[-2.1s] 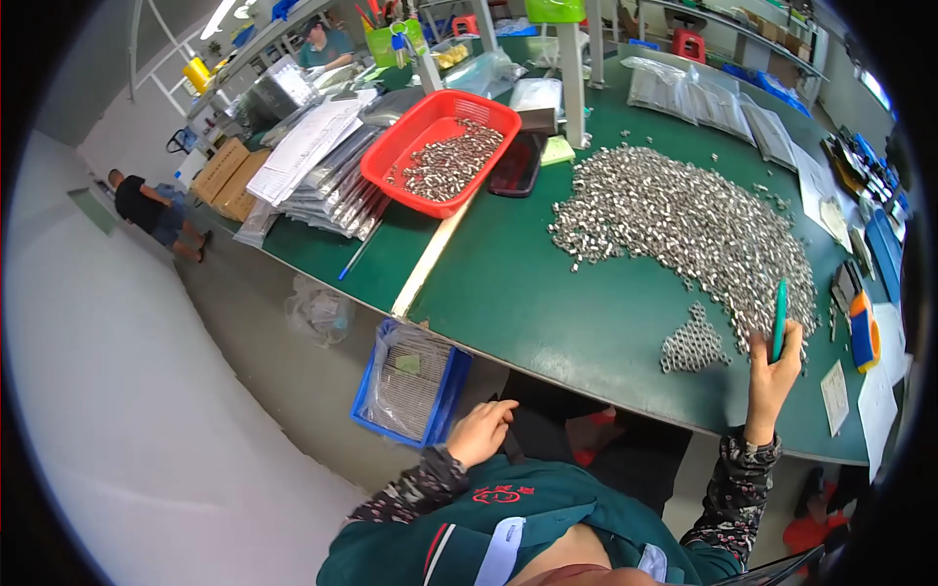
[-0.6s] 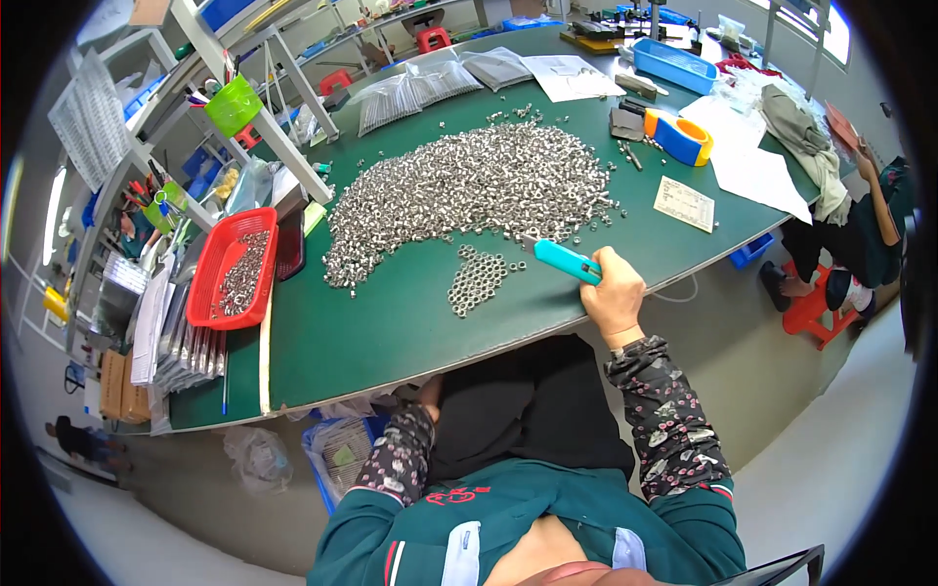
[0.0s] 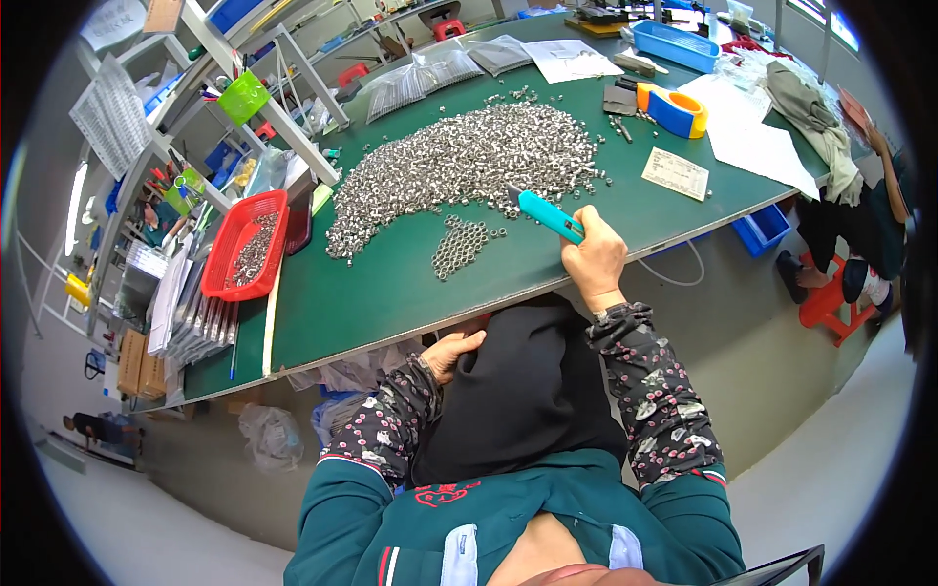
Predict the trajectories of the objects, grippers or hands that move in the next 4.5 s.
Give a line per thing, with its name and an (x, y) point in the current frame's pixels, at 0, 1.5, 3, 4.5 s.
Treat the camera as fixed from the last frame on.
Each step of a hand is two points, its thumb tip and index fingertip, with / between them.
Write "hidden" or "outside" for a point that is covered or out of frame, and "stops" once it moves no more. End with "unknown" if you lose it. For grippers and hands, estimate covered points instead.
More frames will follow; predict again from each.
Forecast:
teal utility knife: (551, 217) (477, 144) (395, 221) (404, 245)
left hand: (480, 331)/(492, 344) (463, 273)/(442, 246) (346, 242)/(353, 239) (356, 243)/(366, 247)
right hand: (572, 231)/(578, 225) (472, 169)/(480, 164) (415, 232)/(415, 214) (427, 250)/(425, 233)

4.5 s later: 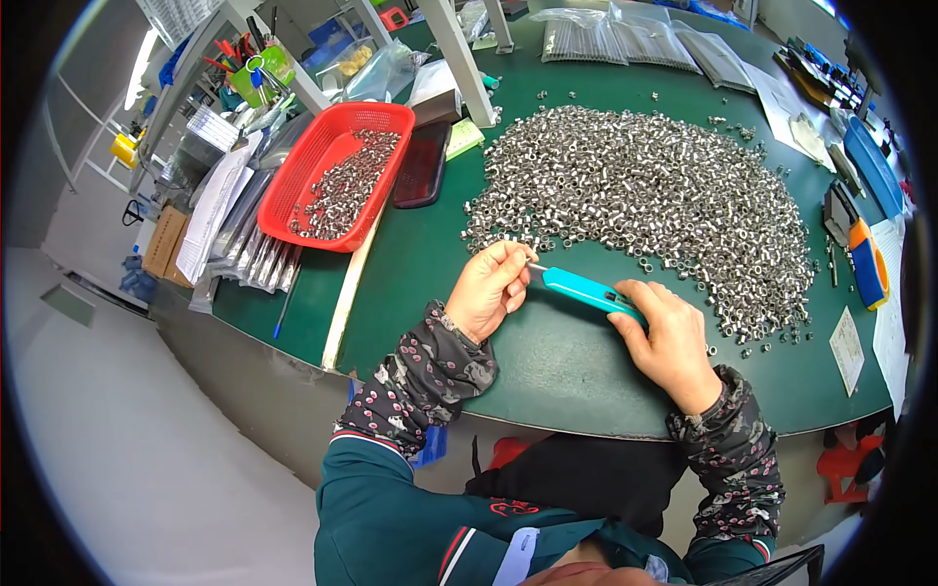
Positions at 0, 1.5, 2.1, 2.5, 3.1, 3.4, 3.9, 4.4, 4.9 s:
small metal ring: (528, 259) (523, 283) (533, 295) (537, 298) (530, 257) (528, 254) (529, 264) (532, 271) (532, 263)
left hand: (519, 251)/(530, 260) (525, 272)/(518, 285) (534, 286)/(524, 297) (542, 290)/(528, 304) (520, 258)/(527, 256) (520, 256)/(523, 250) (523, 262)/(527, 259) stops
right hand: (619, 318)/(625, 294) (629, 317)/(630, 286) (652, 307)/(639, 281) (653, 317)/(638, 290) (637, 307)/(647, 276) (628, 311)/(631, 287) (625, 314)/(629, 293) (631, 313)/(641, 286) (637, 306)/(647, 276)

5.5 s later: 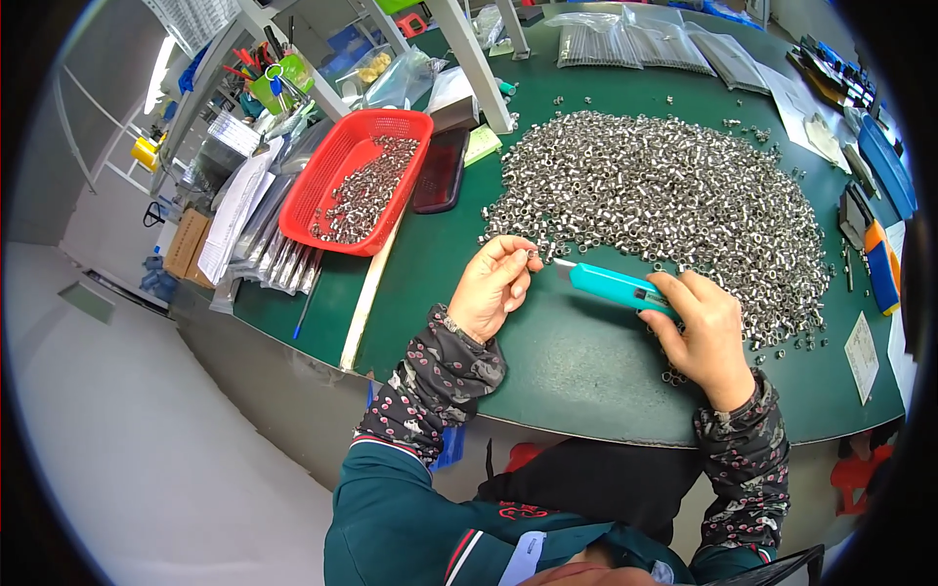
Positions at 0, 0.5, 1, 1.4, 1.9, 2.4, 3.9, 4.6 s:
teal utility knife: (619, 289) (613, 295) (613, 296) (612, 293) (602, 297) (603, 300) (603, 299) (617, 277)
small metal ring: (531, 255) (529, 256) (527, 253) (532, 253) (541, 262) stops
left hand: (521, 251)/(530, 250) (521, 252)/(537, 252) (518, 247)/(536, 247) (523, 249)/(532, 252) (533, 257)/(536, 257) (541, 267)/(540, 265) (535, 260)/(539, 265) (535, 261)/(537, 268)
right hand: (652, 320)/(660, 289) (648, 321)/(655, 291) (647, 323)/(654, 292) (644, 321)/(653, 290) (635, 322)/(642, 302) (636, 325)/(642, 309) (634, 325)/(647, 301) (644, 316)/(658, 290)

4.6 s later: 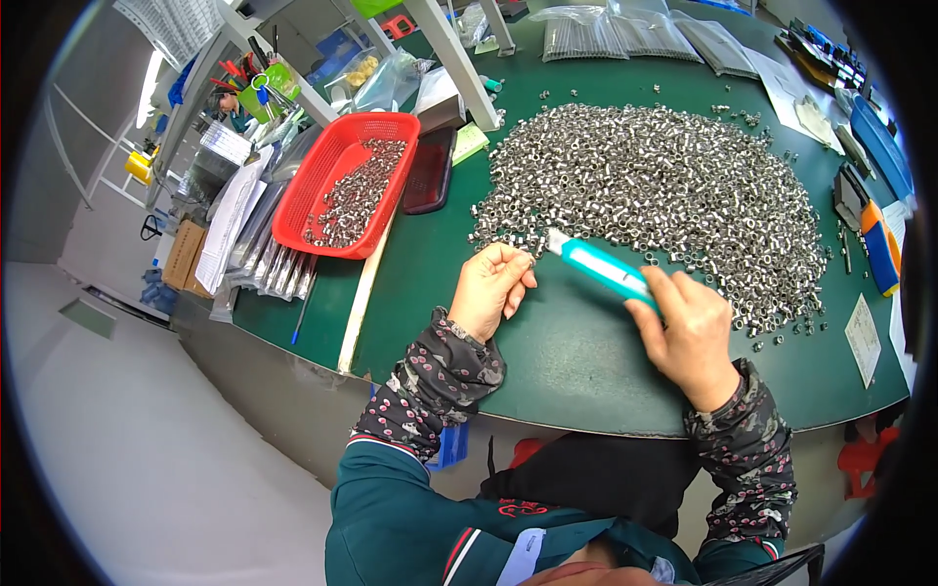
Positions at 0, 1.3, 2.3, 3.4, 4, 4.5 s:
teal utility knife: (607, 270) (650, 231) (646, 240) (601, 287) stops
small metal ring: hidden hidden (580, 249) (538, 257) stops
left hand: (525, 257)/(527, 264) (533, 258)/(537, 255) (574, 252)/(577, 252) (530, 255)/(538, 250) (531, 255)/(540, 255) (530, 253)/(540, 257)
right hand: (636, 307)/(649, 281) (670, 265)/(681, 241) (666, 270)/(678, 249) (631, 311)/(639, 290) (634, 308)/(642, 285) (636, 308)/(645, 281)

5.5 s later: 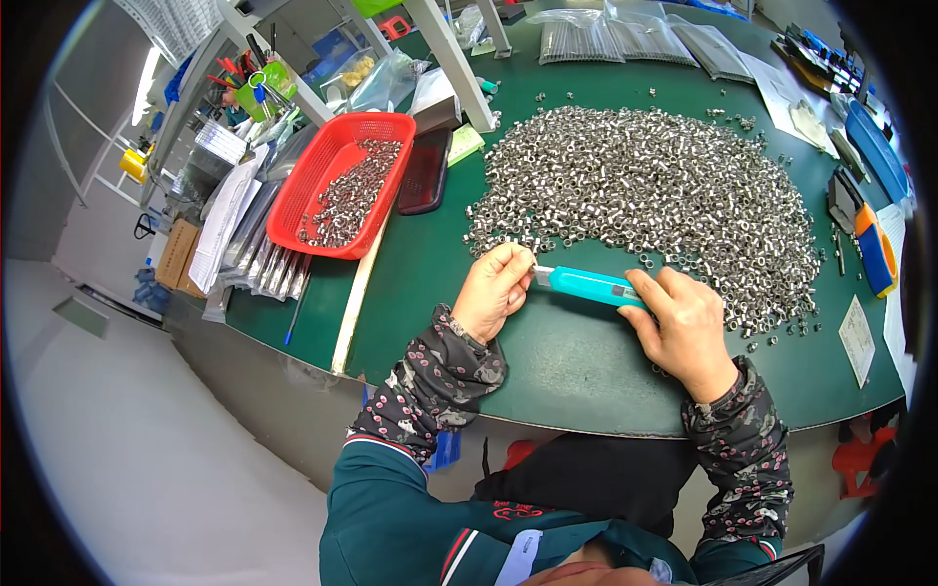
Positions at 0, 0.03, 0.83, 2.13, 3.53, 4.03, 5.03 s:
teal utility knife: (596, 287) (596, 287) (599, 295) (613, 279) (600, 284) (613, 277) (563, 341)
small metal ring: (532, 265) (532, 265) (534, 285) (533, 256) (534, 262) (528, 252) (542, 261)
left hand: (527, 253)/(529, 266) (527, 253)/(529, 267) (532, 267)/(525, 287) (523, 253)/(531, 262) (524, 258)/(533, 259) (520, 252)/(530, 255) (531, 254)/(544, 268)
right hand: (633, 312)/(641, 280) (633, 312)/(641, 280) (640, 313)/(643, 277) (651, 301)/(658, 265) (634, 306)/(642, 281) (648, 300)/(655, 269) (618, 327)/(585, 273)

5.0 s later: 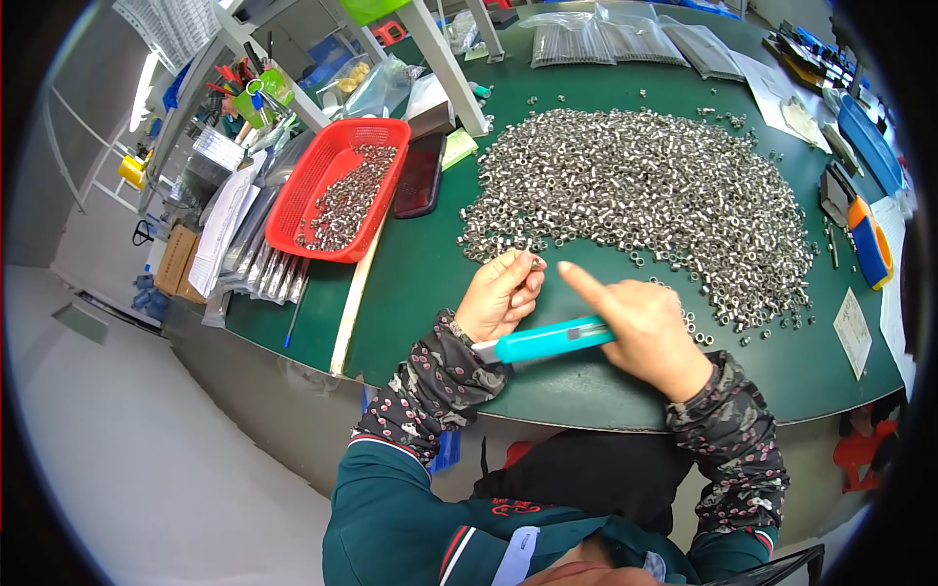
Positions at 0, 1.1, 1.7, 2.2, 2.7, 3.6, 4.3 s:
teal utility knife: (557, 338) (604, 289) (597, 283) (595, 284) (621, 249) (645, 218) (599, 274)
small metal ring: (535, 261) (513, 247) (524, 253) (531, 260) (525, 256) hidden hidden
small metal ring: hidden hidden hidden hidden hidden (616, 295) (524, 245)
left hand: (525, 254)/(538, 267) (503, 245)/(518, 245) (516, 252)/(525, 247) (524, 258)/(529, 254) (516, 256)/(520, 260) (612, 304)/(600, 294) (513, 246)/(521, 244)
right hand: (611, 324)/(577, 271) (631, 314)/(647, 291) (622, 307)/(640, 290) (620, 308)/(637, 298) (644, 278)/(656, 264) (660, 250)/(670, 248) (624, 299)/(640, 283)

